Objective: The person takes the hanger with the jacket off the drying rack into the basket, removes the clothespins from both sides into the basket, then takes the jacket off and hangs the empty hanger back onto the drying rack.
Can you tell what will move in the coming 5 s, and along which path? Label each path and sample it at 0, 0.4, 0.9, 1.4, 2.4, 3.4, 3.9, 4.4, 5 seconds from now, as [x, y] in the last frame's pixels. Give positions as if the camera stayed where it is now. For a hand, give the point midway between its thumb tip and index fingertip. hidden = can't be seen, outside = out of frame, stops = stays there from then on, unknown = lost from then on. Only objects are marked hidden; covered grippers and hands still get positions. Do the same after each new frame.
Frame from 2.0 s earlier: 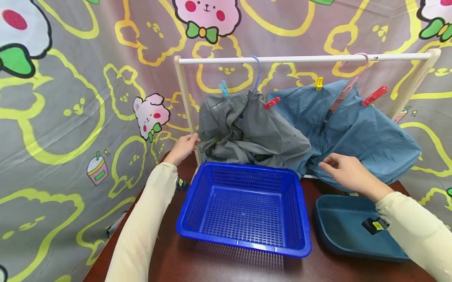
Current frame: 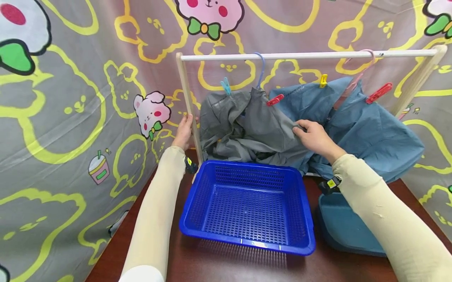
gray jacket: [254, 129] [254, 129] [257, 128] [268, 125] [280, 137] [276, 156] [277, 158] stops
blue hanger: [259, 85] [260, 84] [264, 82] [274, 77] [281, 94] [274, 131] [275, 133] [277, 131] [278, 131]
red clothespin: [275, 99] [275, 99] [282, 97] [294, 91] [306, 107] [299, 140] [300, 142] [302, 140] [303, 140]
light blue clothespin: [226, 86] [226, 86] [230, 85] [237, 80] [236, 106] [232, 142] stops
left hand: [192, 115] [192, 115] [192, 115] [192, 115] [191, 113] [191, 113] [187, 121] [220, 145] [228, 158]
right hand: [293, 127] [297, 129] [302, 124] [315, 121] [333, 134] [329, 162] stops

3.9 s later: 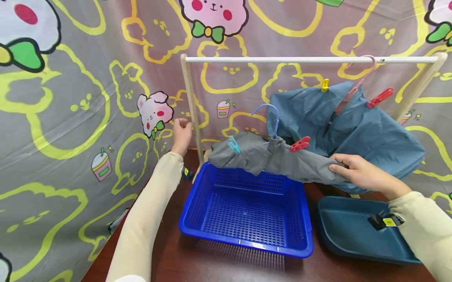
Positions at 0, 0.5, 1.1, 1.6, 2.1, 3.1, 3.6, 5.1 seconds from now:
gray jacket: [277, 160] [278, 159] [280, 159] [279, 158] [280, 157] [281, 159] [280, 157] [276, 150]
blue hanger: [275, 135] [277, 132] [279, 133] [278, 131] [278, 129] [280, 131] [278, 130] [267, 119]
red clothespin: [300, 144] [302, 143] [304, 142] [302, 140] [303, 138] [303, 141] [302, 139] [356, 189]
light blue clothespin: [234, 145] [235, 143] [236, 145] [234, 144] [236, 141] [237, 143] [236, 143] [227, 137]
left hand: [190, 122] [221, 145] [229, 158] [228, 159] [229, 158] [230, 160] [230, 158] [223, 154]
right hand: [329, 167] [330, 166] [330, 164] [329, 162] [325, 155] [309, 135] [309, 133] [359, 181]

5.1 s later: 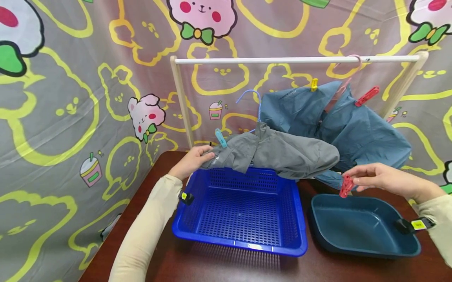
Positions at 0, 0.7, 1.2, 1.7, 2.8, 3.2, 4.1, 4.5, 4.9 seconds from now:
gray jacket: [268, 150] [268, 150] [268, 151] [268, 151] [269, 152] [270, 153] [269, 163] stops
blue hanger: [258, 120] [259, 120] [260, 121] [261, 123] [263, 123] [264, 125] [271, 126] [274, 127] [276, 130]
red clothespin: [346, 186] [336, 215] [330, 221] [330, 221] [333, 225] stops
light blue clothespin: [220, 138] [221, 138] [221, 139] [221, 139] [224, 140] [225, 141] [231, 142] [233, 143] [235, 145]
left hand: [216, 155] [216, 156] [216, 156] [217, 156] [218, 156] [219, 157] [224, 158] stops
right hand: [349, 178] [337, 209] [333, 215] [329, 214] [324, 203] [301, 185] [249, 142] [236, 137] [231, 139]

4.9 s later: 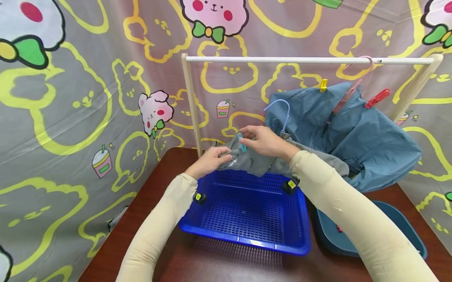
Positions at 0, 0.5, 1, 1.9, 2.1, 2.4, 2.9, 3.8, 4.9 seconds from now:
gray jacket: [274, 164] [272, 165] [274, 161] [272, 149] stops
blue hanger: [283, 129] [284, 131] [279, 122] [265, 121] [263, 119] stops
light blue clothespin: [242, 143] [243, 144] [257, 148] [308, 172] [322, 183] [339, 195] [357, 208] [355, 223] [350, 225]
left hand: [234, 157] [234, 158] [230, 155] [220, 151] stops
right hand: [239, 136] [238, 137] [253, 139] [306, 166] [318, 177] [335, 187] [354, 201] [353, 216] [353, 211]

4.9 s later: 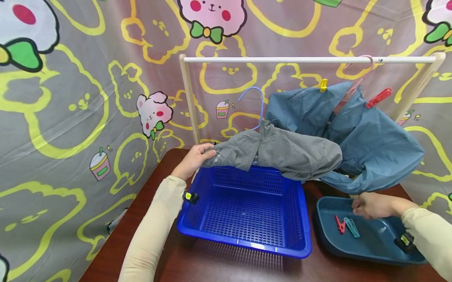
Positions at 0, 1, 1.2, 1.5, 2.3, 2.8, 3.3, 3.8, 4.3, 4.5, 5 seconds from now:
blue hanger: [261, 118] [263, 118] [263, 120] [263, 121] [253, 126] [252, 127] [249, 128] [246, 129] [247, 131] [248, 130] [241, 134]
left hand: [217, 152] [217, 153] [216, 153] [219, 148] [226, 147] [226, 146] [222, 143] [224, 145] [227, 145] stops
right hand: [354, 213] [310, 140] [307, 147] [308, 148] [315, 144] [316, 141] [307, 145] [309, 143] [314, 141] [308, 143] [308, 143]

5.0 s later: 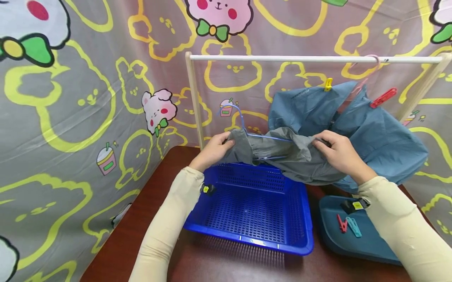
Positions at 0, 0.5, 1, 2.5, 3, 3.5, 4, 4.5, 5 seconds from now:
gray jacket: [279, 154] [276, 152] [272, 152] [272, 151] [271, 150] [270, 151] [269, 151] [268, 156] [272, 160]
left hand: [232, 143] [238, 140] [245, 138] [241, 135] [235, 134] [231, 134] [229, 131] [234, 130] [241, 132]
right hand: [312, 142] [312, 138] [295, 147] [309, 143] [320, 142] [320, 145] [317, 155] [301, 175] [290, 198]

